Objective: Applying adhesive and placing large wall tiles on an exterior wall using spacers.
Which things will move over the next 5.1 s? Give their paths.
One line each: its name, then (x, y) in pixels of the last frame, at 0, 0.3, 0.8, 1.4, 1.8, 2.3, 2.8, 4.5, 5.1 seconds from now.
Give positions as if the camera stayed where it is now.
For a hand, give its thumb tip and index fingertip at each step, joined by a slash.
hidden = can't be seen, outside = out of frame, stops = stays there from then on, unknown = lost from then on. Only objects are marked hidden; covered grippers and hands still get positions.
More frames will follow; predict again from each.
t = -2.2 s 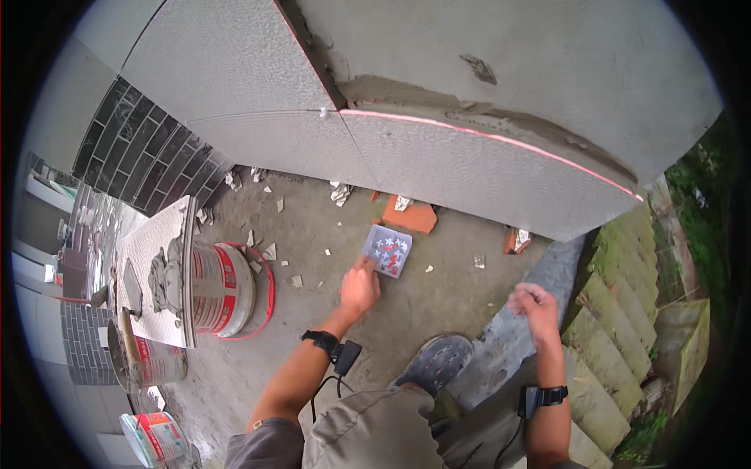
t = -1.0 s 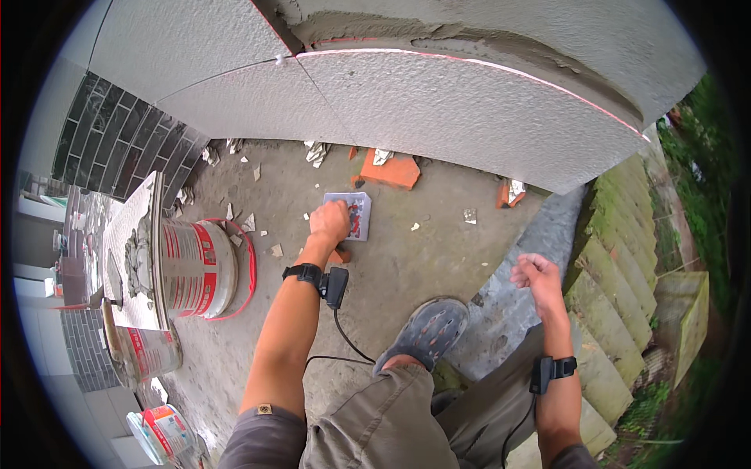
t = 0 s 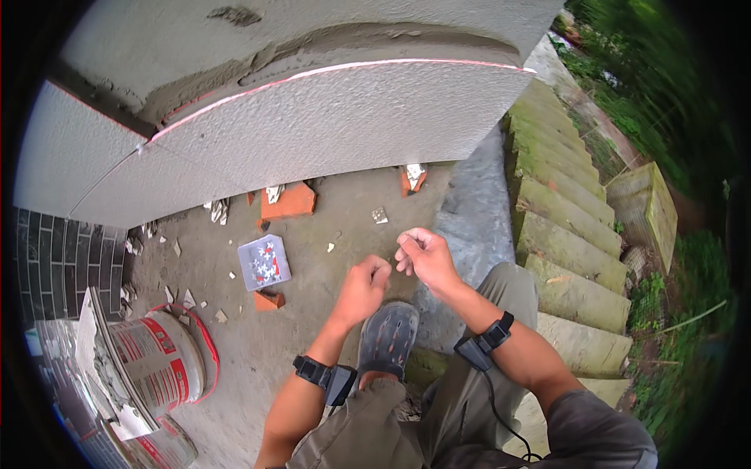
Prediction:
small red tile wedge: (362, 225) (382, 204) (413, 171) hidden hidden hidden hidden hidden hidden
left hand: (385, 270)/(385, 273) (374, 277)/(377, 277) (370, 286)/(370, 286) (367, 290)/(368, 292) (364, 292)/(365, 293) (363, 291)/(363, 292) (373, 205)/(378, 200) (397, 164)/(403, 164) (265, 209)/(271, 205)
right hand: (401, 238)/(396, 243) (420, 214)/(416, 208) (415, 177)/(419, 178) (416, 170)/(419, 174) (415, 166)/(419, 171) (415, 169)/(418, 172) (412, 171)/(416, 175) (427, 163)/(432, 164) (318, 199)/(328, 206)

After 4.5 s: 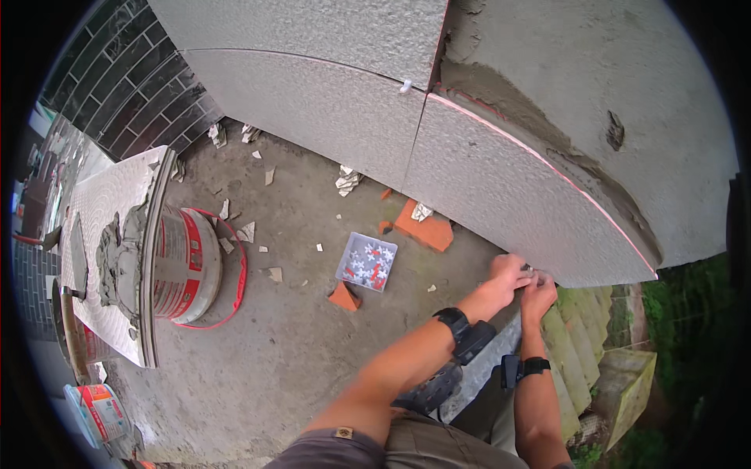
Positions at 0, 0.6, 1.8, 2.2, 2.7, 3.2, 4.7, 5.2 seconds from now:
mortar-stained tile shard: hidden hidden (429, 213) (430, 216) (432, 228) (438, 241) stops
left hand: (519, 258)/(523, 261) (402, 217)/(405, 216) (384, 191)/(394, 194) (383, 191)/(393, 193) (384, 191)/(392, 194) (384, 194)/(394, 192) (377, 196)/(389, 194) (369, 186)/(373, 190)
right hand: (535, 271)/(537, 273) (455, 245)/(455, 254) (419, 211)/(434, 222) (423, 216)/(437, 227) (428, 240)/(442, 248) (445, 235)/(449, 241) (464, 273)/(463, 273) (402, 287)/(406, 286)

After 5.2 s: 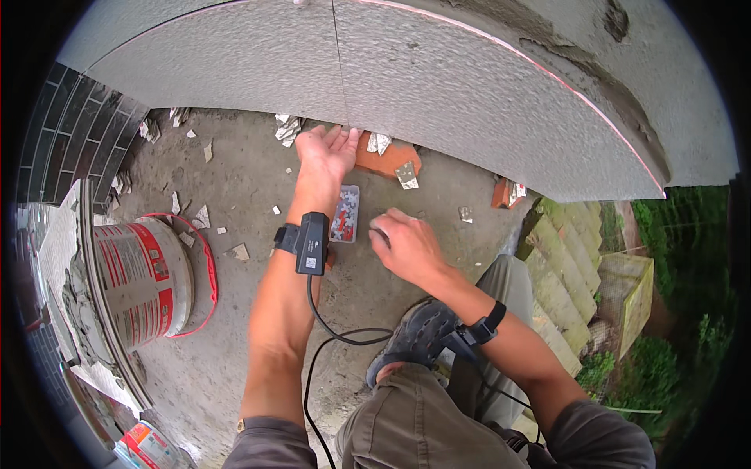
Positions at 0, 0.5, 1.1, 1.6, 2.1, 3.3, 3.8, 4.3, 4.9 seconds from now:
right hand: (378, 233)/(382, 230) (336, 228)/(341, 226) (335, 224)/(340, 222) (362, 218)/(359, 212) (394, 143)/(389, 149) (348, 208)/(350, 206) (336, 227)/(340, 228) (392, 145)/(391, 144) (398, 146)/(396, 147)

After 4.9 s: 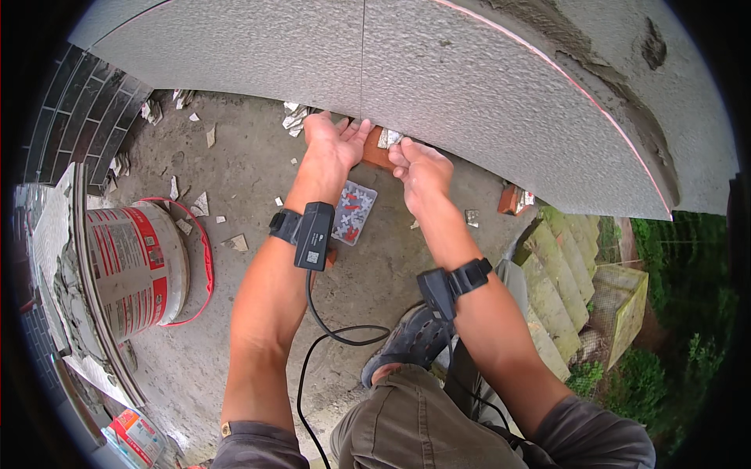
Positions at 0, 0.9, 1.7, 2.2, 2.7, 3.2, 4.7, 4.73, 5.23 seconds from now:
left hand: (323, 113)/(343, 120) (321, 112)/(342, 120) (323, 112)/(327, 119) (324, 113)/(326, 119) (324, 112)/(327, 119) (324, 112)/(327, 118) (326, 112)/(337, 120) (326, 112)/(336, 120) (330, 115)/(328, 118)
right hand: (404, 143)/(402, 144) (392, 157)/(394, 145) (400, 145)/(404, 145) (398, 142)/(403, 145) (400, 140)/(405, 144) stops

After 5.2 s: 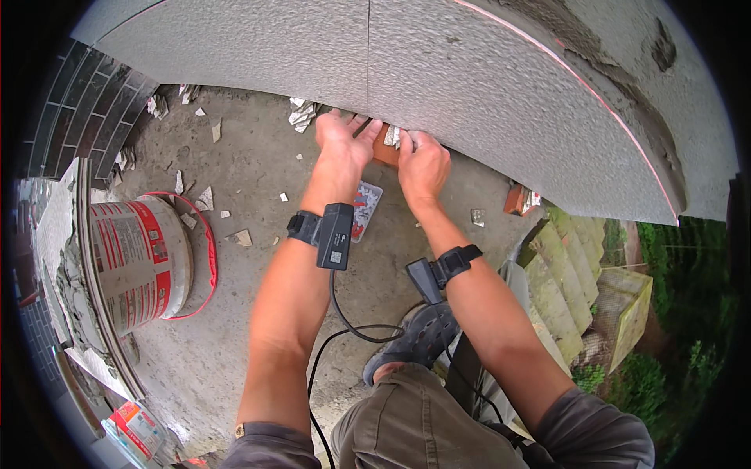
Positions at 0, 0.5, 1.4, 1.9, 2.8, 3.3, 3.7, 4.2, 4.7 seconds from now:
left hand: (333, 111)/(332, 115) (329, 113)/(348, 118) (329, 110)/(340, 117) (319, 108)/(330, 118) (326, 212)/(321, 207) (495, 214)/(489, 211) (516, 198)/(517, 194) (520, 192)/(515, 197) (529, 192)/(520, 190)
right hand: (404, 133)/(411, 141) (403, 134)/(409, 140) (401, 134)/(411, 144) (405, 156)/(413, 166) (497, 253)/(492, 252) (535, 220)/(528, 219) (536, 201)/(534, 201) (560, 211)/(555, 206) (559, 211)/(553, 202)

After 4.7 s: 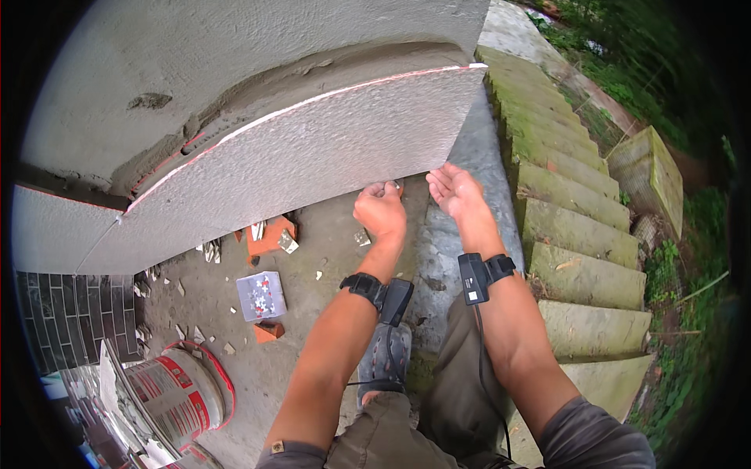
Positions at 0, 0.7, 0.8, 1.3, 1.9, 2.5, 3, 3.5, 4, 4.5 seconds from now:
left hand: (390, 182)/(385, 186) (381, 199)/(378, 200) (377, 218)/(374, 219) (383, 231)/(379, 230) (384, 197)/(383, 194) (382, 187)/(379, 192) (374, 188)/(376, 195) (387, 231)/(378, 233) (395, 218)/(398, 218) (387, 200)/(394, 202)

